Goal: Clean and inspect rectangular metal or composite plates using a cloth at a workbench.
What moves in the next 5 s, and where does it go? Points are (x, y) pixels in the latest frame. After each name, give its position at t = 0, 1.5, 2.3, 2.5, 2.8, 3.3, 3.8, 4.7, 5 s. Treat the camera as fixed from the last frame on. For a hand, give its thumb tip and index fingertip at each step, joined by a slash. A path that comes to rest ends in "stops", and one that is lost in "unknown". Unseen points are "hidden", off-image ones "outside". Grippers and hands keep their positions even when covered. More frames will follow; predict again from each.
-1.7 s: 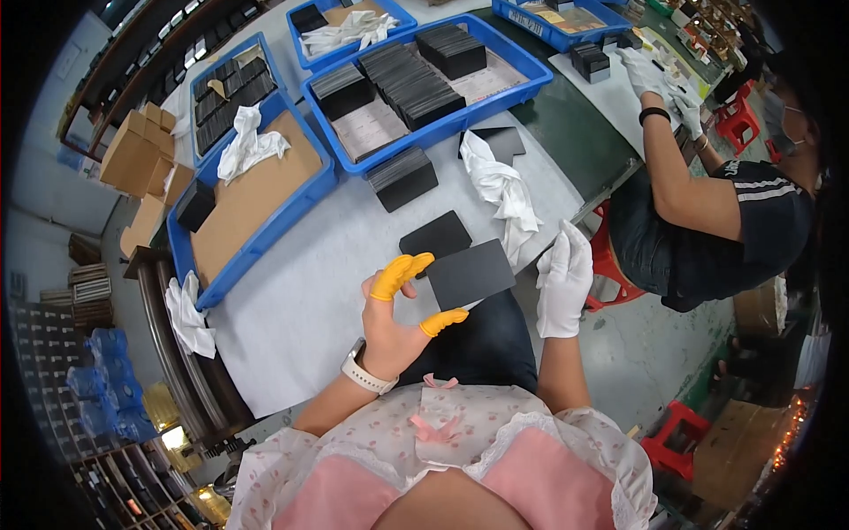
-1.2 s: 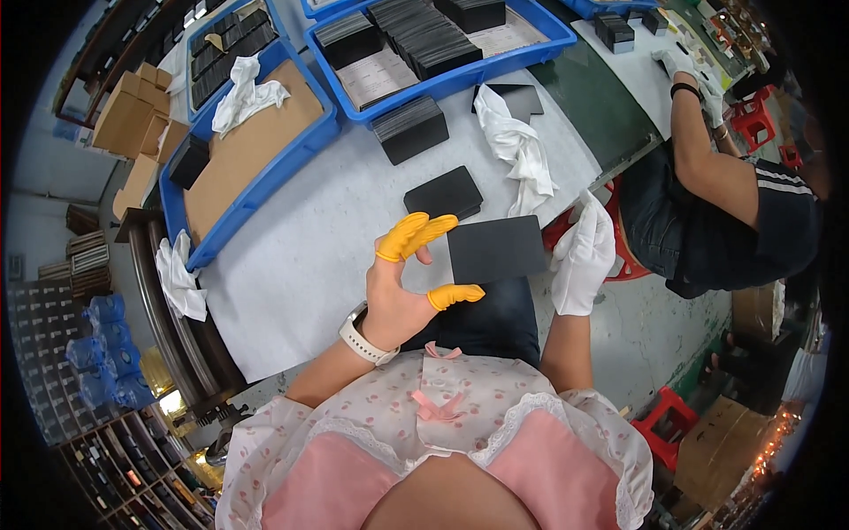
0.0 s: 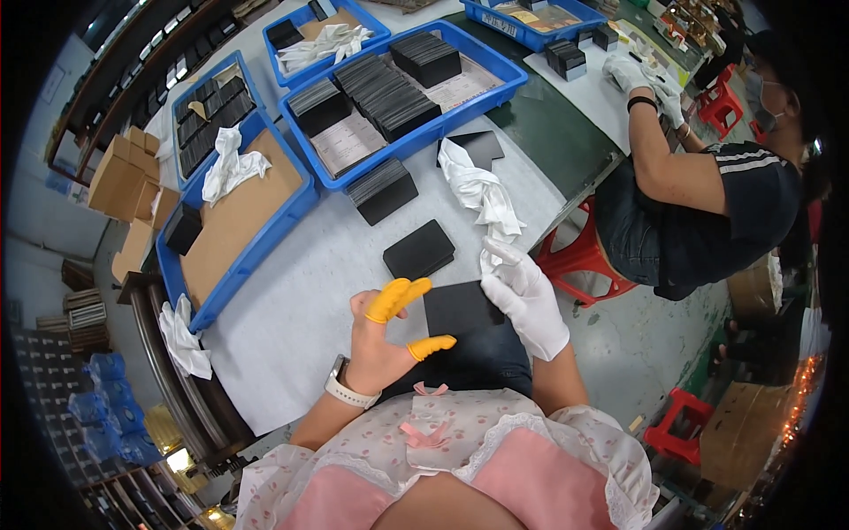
dark rectangular plate: (464, 307) (466, 297) (341, 284) (337, 291) stops
left hand: (437, 337)/(405, 273) (439, 336)/(398, 268) (361, 307)/(322, 276) (418, 290)/(392, 252) (407, 279)/(380, 243) (410, 276)/(383, 238) (425, 294)/(400, 255) (407, 280)/(380, 245) (413, 283)/(385, 244)
right hand: (477, 269)/(476, 233) (553, 231)/(552, 220) (468, 256)/(470, 241) (459, 264)/(457, 247) (460, 263)/(459, 246) (459, 267)/(456, 248) (534, 224)/(503, 207) (509, 239)/(510, 213) (418, 254)/(444, 189)

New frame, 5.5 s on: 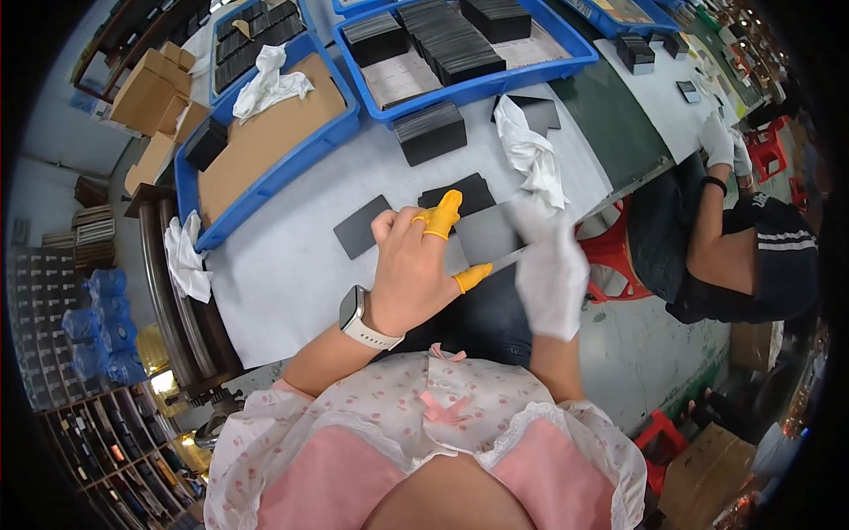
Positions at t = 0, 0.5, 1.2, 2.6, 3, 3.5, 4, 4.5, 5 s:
dark rectangular plate: (490, 237) (514, 258) (505, 254) (514, 278) (528, 274) (516, 275) (512, 268) (513, 262) (513, 260)
left hand: (469, 261)/(448, 195) (483, 285)/(471, 219) (480, 282)/(464, 216) (492, 305)/(496, 232) (487, 299)/(484, 242) (488, 293)/(480, 237) (478, 294)/(477, 239) (472, 289)/(479, 235) (480, 292)/(477, 236)
right hand: (546, 221)/(519, 202) (587, 205)/(590, 198) (568, 256)/(584, 216) (529, 238)/(546, 207) (536, 223)/(542, 203) (512, 221)/(519, 210) (598, 213)/(596, 209) (581, 223)/(578, 218) (582, 224)/(574, 218)

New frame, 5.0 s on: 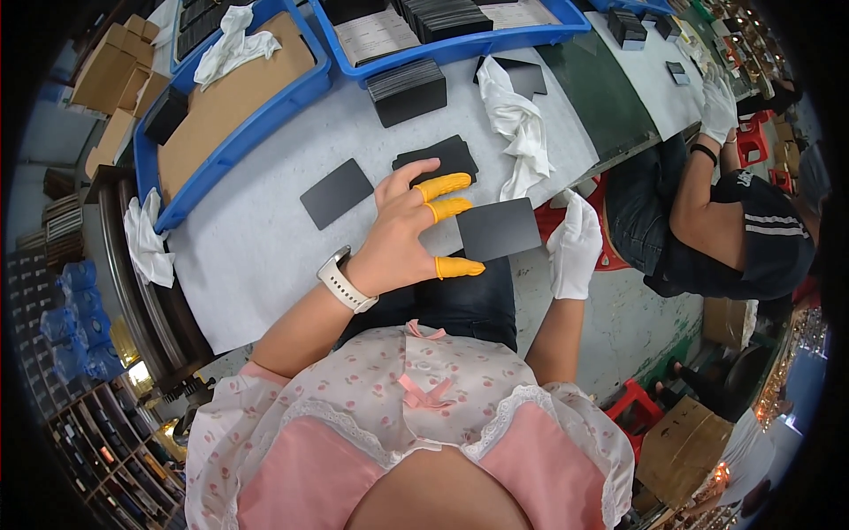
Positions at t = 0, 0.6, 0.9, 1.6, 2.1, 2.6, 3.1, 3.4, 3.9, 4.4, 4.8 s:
dark rectangular plate: (499, 229) (496, 226) (495, 224) (495, 227) (501, 235) (496, 243) (512, 207) (489, 225) (477, 254) (481, 239) (479, 239)
right hand: (567, 192)/(557, 187) (570, 193)/(549, 185) (544, 199)/(534, 186) (570, 199)/(571, 186) (562, 197)/(562, 182) (559, 188)/(565, 174) (482, 220)/(485, 190) (455, 218)/(473, 187) (527, 174)/(530, 163) (503, 180)/(507, 165) (485, 197)/(502, 172)

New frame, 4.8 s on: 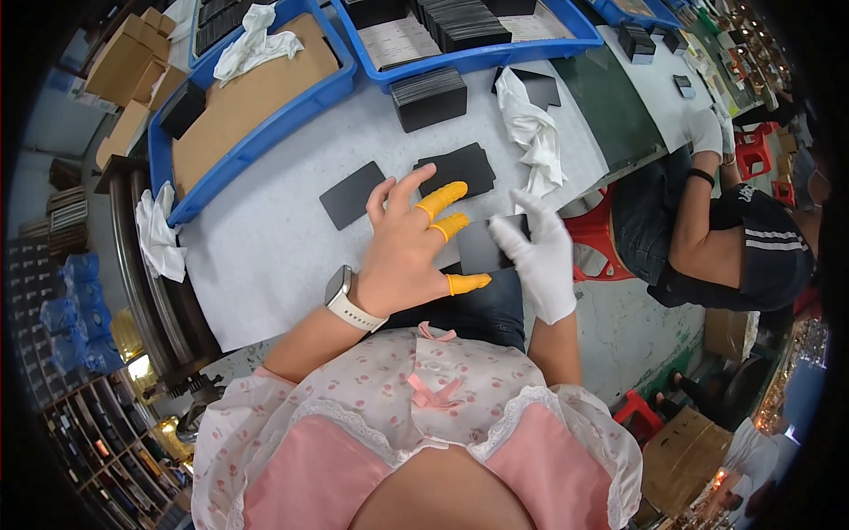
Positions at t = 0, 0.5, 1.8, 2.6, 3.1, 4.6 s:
dark rectangular plate: (495, 244) (500, 242) (452, 246) (186, 97) hidden (183, 105)
dark rectangular plate: (455, 170) (455, 170) (455, 170) (455, 170) (455, 170) (490, 202)
left hand: (465, 270)/(447, 218) (472, 269)/(449, 218) (449, 267)/(443, 197) (177, 118)/(164, 93) (221, 86)/(208, 70) (462, 230)/(449, 169)
right hand: (501, 204)/(517, 180) (562, 191)/(550, 184) (470, 188)/(473, 167) (603, 203)/(601, 195) (567, 200)/(571, 192) (579, 176)/(543, 155)

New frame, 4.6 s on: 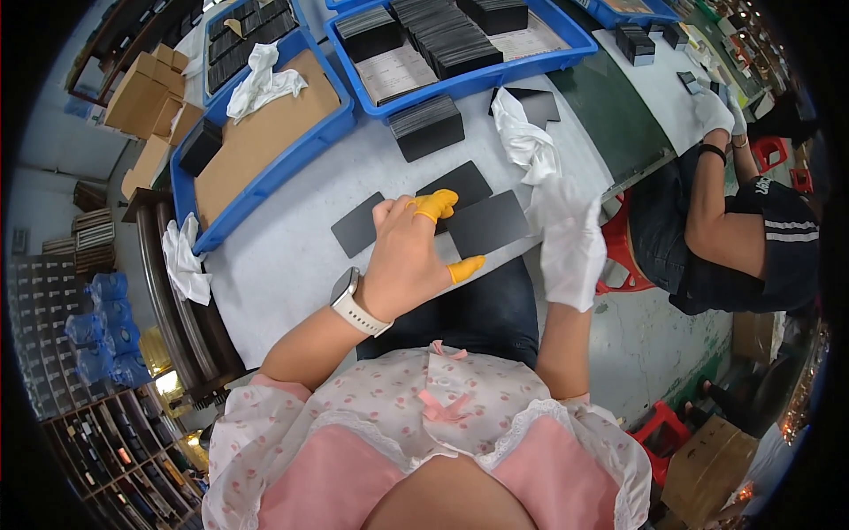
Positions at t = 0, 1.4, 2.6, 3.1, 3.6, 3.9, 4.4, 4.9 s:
dark rectangular plate: (487, 225) (503, 257) (496, 245) (499, 258) (509, 244) (507, 241) (507, 240) (479, 226)
left hand: (463, 253)/(446, 196) (477, 280)/(464, 218) (476, 280)/(467, 203) (474, 288)/(475, 216) (473, 276)/(465, 217) (475, 272)/(465, 212) (475, 274)/(462, 214) (446, 262)/(427, 203)
right hand: (578, 192)/(544, 173) (522, 216)/(529, 198) (511, 211)/(519, 194) (519, 205)/(532, 187) (559, 196)/(552, 187) (586, 204)/(576, 194) (592, 208)/(582, 200) (583, 208)/(573, 200)

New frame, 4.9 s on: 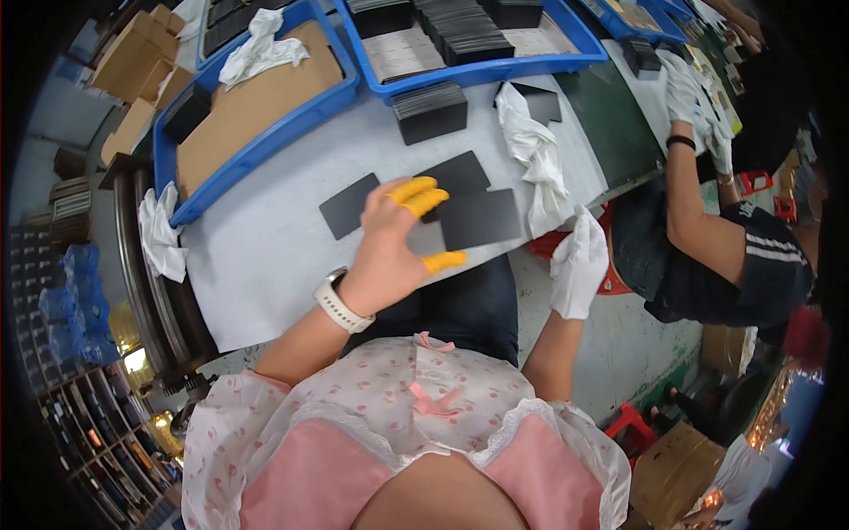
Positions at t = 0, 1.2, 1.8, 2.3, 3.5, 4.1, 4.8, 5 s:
dark rectangular plate: (479, 219) (351, 202) (351, 202) (351, 202) (351, 202) (351, 202) hidden hidden
dark rectangular plate: (452, 178) (488, 213) (505, 234) (508, 237) (510, 239) (508, 236) (340, 201) (340, 201)
left hand: (441, 253)/(428, 190) (464, 239)/(450, 190) (472, 258)/(465, 208) (482, 263)/(470, 209) (481, 266)/(466, 211) (477, 266)/(458, 212) (427, 219)/(405, 170) (431, 213)/(412, 174)
right hand: (579, 212)/(569, 203) (558, 209)/(521, 200) (588, 208)/(587, 202) (540, 246)/(546, 198) (548, 202)/(538, 191) (509, 215)/(534, 188) (540, 212)/(547, 197) (550, 225)/(557, 211)

